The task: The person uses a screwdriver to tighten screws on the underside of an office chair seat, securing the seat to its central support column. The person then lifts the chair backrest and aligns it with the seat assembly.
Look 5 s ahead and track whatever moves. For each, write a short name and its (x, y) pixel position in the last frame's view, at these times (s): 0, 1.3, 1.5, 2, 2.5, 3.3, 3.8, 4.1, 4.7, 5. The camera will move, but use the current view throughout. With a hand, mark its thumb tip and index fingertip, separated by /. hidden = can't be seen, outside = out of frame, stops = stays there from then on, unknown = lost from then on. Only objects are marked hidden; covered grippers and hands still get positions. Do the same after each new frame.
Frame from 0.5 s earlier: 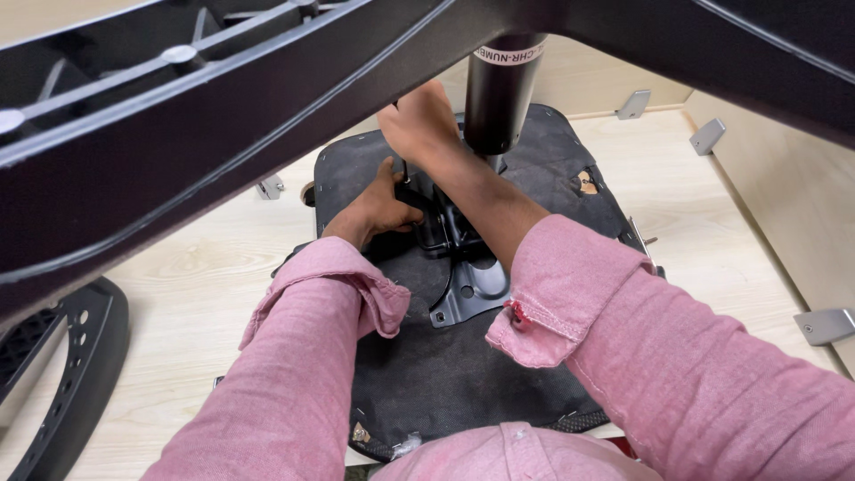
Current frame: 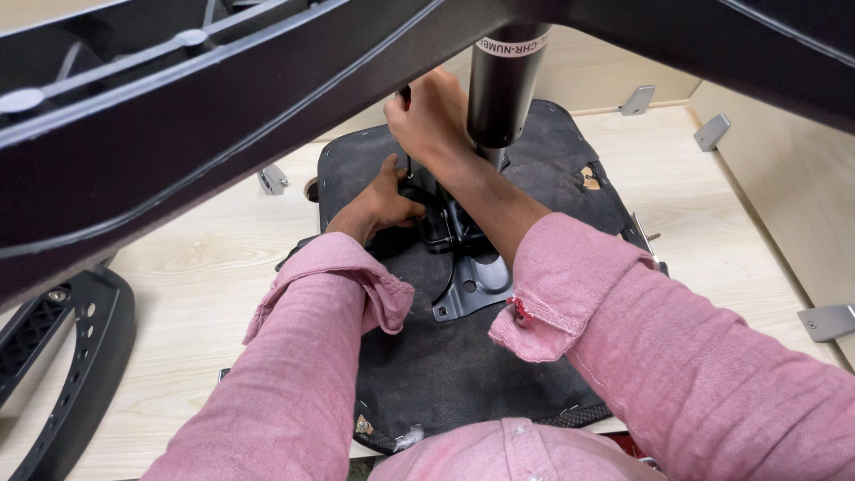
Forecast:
red and black screwdriver: (405, 99) (409, 96) (402, 120) (400, 115) (399, 122) (397, 125) (402, 127) (417, 89) (400, 108) (401, 112)
black star-shaped chair base: (421, 33) (269, 87) (210, 120) (152, 129) hidden hidden hidden (79, 12) stops
left hand: (420, 213)/(392, 153) (428, 162)/(387, 107) (359, 131)/(360, 128) (325, 119)/(339, 100) (334, 100)/(353, 117) (314, 68)/(321, 118) (323, 48)/(318, 107) (376, 116)/(346, 35) (413, 206)/(385, 144) (412, 210)/(394, 148)
right hand: (401, 99)/(408, 108) (389, 98)/(393, 90) (392, 93)/(392, 78) (393, 98)/(385, 55) (392, 90)/(390, 70) (389, 87)/(400, 79) (398, 87)/(406, 77) (414, 89)/(411, 54) (399, 88)/(400, 37) (392, 84)/(401, 47)

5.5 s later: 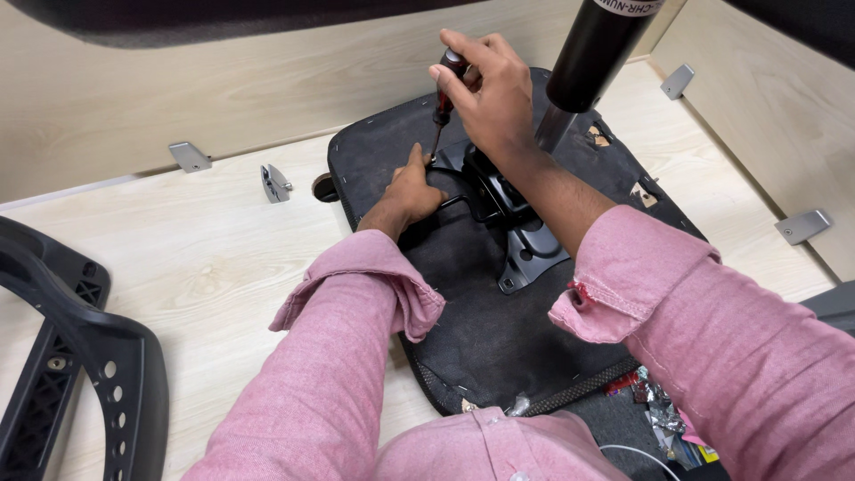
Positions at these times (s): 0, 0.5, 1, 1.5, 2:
red and black screwdriver: (445, 100) (446, 101) (446, 100) (459, 158) (472, 237)
left hand: (447, 198)/(413, 142) (443, 199)/(410, 145) (442, 198)/(409, 142) (418, 186)/(425, 147) (402, 165)/(412, 162)
right hand: (438, 72)/(446, 34) (445, 65)/(443, 27) (452, 65)/(446, 16) (443, 167)/(456, 123) (472, 261)/(494, 243)

